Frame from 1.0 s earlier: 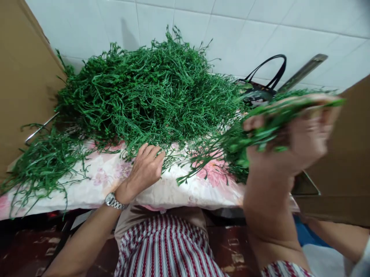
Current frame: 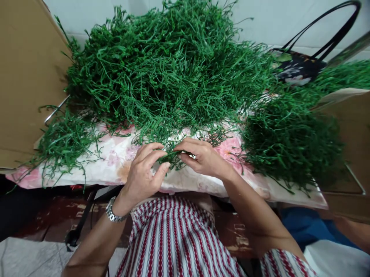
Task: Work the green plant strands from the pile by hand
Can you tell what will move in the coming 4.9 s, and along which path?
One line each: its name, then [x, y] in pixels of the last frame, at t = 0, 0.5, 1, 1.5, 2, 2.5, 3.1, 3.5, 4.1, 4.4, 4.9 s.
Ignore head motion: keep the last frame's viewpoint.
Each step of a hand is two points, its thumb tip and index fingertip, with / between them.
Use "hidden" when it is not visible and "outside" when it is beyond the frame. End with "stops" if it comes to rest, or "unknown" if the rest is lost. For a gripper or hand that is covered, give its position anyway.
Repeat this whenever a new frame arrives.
small tangled sprig of green strands: [172, 158] [170, 159] [172, 158] [172, 166] [168, 159] [170, 163] [169, 168] [152, 189] [173, 162] [176, 189] [172, 165]
left hand: [165, 161]/[169, 157] [161, 159]/[163, 163] [167, 163]/[172, 162] [162, 164]/[170, 163] [158, 154]/[159, 155] [166, 162]/[169, 162] [167, 171]/[167, 179] [156, 177]/[157, 183] [173, 161]/[173, 163] [175, 184]/[172, 196] [173, 160]/[175, 163]
right hand: [181, 153]/[174, 153] [179, 154]/[177, 149] [177, 159]/[174, 159] [168, 175]/[166, 164] [182, 158]/[180, 142] [177, 160]/[172, 157] [178, 166]/[177, 168] [202, 152]/[200, 156] [175, 164]/[175, 161] [183, 187]/[187, 194] [195, 164]/[191, 167]

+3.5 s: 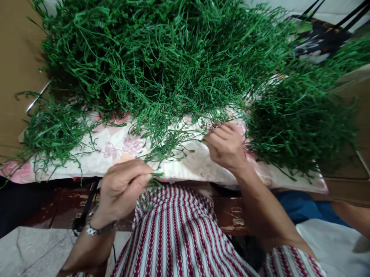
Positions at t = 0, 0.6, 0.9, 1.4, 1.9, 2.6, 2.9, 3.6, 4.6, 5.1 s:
small tangled sprig of green strands: [153, 182] [175, 152] [179, 181] [174, 156] [176, 154] [176, 156] [178, 158] [178, 166] [173, 168] [169, 154]
left hand: [156, 169]/[158, 176] [175, 152]/[175, 154] [177, 176]/[174, 188] [175, 151]/[176, 154] [176, 157]/[177, 153] [172, 156]/[176, 161] [171, 158]/[177, 163] [171, 166]/[170, 175] [169, 167]/[173, 172] [166, 156]/[169, 157]
right hand: [206, 141]/[204, 145] [177, 155]/[177, 152] [186, 179]/[190, 186] [199, 155]/[195, 158] [182, 155]/[182, 155] [181, 157]/[181, 158] [187, 156]/[188, 159] [187, 167]/[185, 170] [193, 170]/[191, 173] [360, 116]/[345, 111]

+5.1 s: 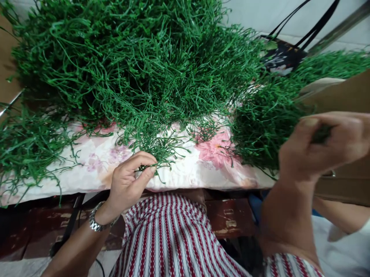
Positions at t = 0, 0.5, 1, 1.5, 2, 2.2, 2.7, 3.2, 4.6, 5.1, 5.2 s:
small tangled sprig of green strands: [155, 165] [150, 161] [153, 163] [158, 162] [158, 164] [156, 165] [157, 176] [146, 155] [159, 182] [166, 205] [166, 205]
left hand: [152, 168]/[155, 169] [146, 160]/[147, 159] [153, 154]/[152, 153] [158, 158]/[156, 156] [159, 154]/[158, 159] [157, 154]/[155, 158] [153, 148]/[149, 156] [139, 134]/[136, 138] [154, 176]/[156, 187] [156, 197]/[152, 214] [160, 197]/[154, 216]
right hand: [314, 123]/[303, 119] [277, 135]/[300, 101] [158, 164]/[156, 159] [165, 164]/[158, 158] [157, 163]/[161, 164] [157, 163]/[161, 166] [156, 168]/[158, 171] [220, 141]/[214, 139] [170, 177]/[175, 183] [177, 198]/[192, 203] [177, 201]/[192, 203]

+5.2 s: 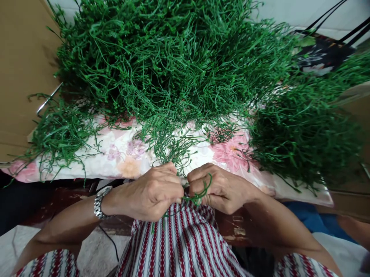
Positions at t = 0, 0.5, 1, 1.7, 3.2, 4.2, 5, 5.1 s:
small tangled sprig of green strands: [182, 200] [172, 173] [186, 165] [188, 175] [177, 175] [177, 175] [184, 183] [183, 183]
left hand: [176, 192]/[171, 209] [174, 163]/[172, 167] [184, 165]/[184, 169] [182, 169]/[178, 178] [174, 166]/[177, 171] [187, 161]/[186, 164] [185, 172]/[188, 175] [184, 174]/[185, 179]
right hand: [194, 197]/[208, 202] [210, 169]/[206, 175] [187, 166]/[190, 164] [192, 167]/[191, 168] [185, 167]/[186, 166] [220, 175]/[214, 180] [196, 176]/[192, 175] [196, 179]/[191, 178]

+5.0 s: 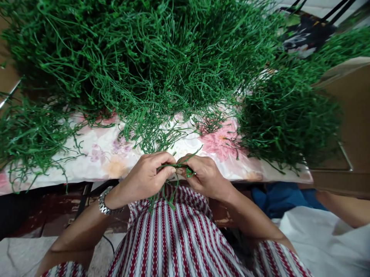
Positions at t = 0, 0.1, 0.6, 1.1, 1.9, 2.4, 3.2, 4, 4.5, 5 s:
small tangled sprig of green strands: [172, 177] [172, 177] [175, 188] [166, 176] [173, 178] [171, 182] [164, 188] [173, 183] [178, 192] [178, 191]
left hand: [173, 166]/[175, 168] [172, 168]/[173, 173] [164, 178]/[166, 189] [163, 165]/[164, 172] [178, 162]/[178, 163] [170, 164]/[168, 166] [167, 151]/[162, 155] [172, 152]/[168, 151] [173, 161]/[167, 159] [161, 149]/[155, 151]
right hand: [185, 169]/[180, 168] [185, 171]/[179, 171] [190, 183]/[184, 187] [199, 169]/[192, 171] [176, 170]/[181, 175] [174, 177]/[178, 179] [196, 150]/[194, 156] [170, 167]/[172, 170] [173, 183]/[170, 186] [198, 175]/[191, 175]

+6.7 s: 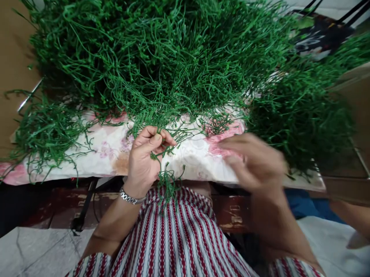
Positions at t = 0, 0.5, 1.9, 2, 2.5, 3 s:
small tangled sprig of green strands: [166, 177] [170, 177] [177, 166] [177, 167] [176, 172] [177, 166]
left hand: [162, 135]/[160, 137] [177, 139]/[177, 139] [177, 159]/[174, 159] [176, 159]/[174, 160] [181, 162]/[180, 160] [177, 163]/[175, 167]
right hand: [209, 165]/[203, 152] [174, 155]/[170, 151] [185, 158]/[184, 159] [185, 158]/[185, 158] [183, 159]/[181, 158] [182, 164]/[183, 166]

